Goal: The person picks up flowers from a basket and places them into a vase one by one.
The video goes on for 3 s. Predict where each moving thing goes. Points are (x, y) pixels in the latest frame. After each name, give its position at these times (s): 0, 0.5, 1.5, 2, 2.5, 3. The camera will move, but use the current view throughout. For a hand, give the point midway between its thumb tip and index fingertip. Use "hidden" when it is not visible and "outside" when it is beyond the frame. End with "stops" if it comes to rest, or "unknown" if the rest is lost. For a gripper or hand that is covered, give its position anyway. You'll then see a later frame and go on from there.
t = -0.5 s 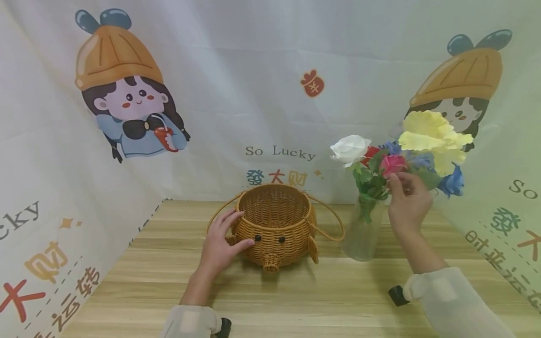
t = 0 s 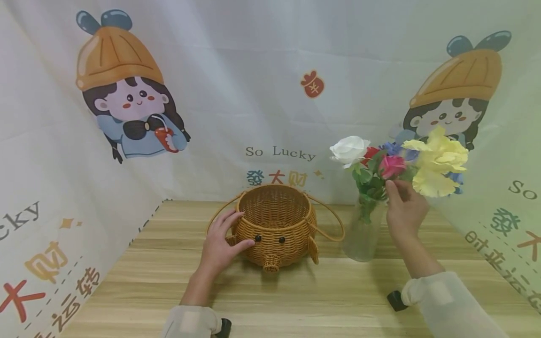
yellow artificial flower: (436, 164) (437, 173) (429, 170) (426, 171) (419, 173) (418, 174)

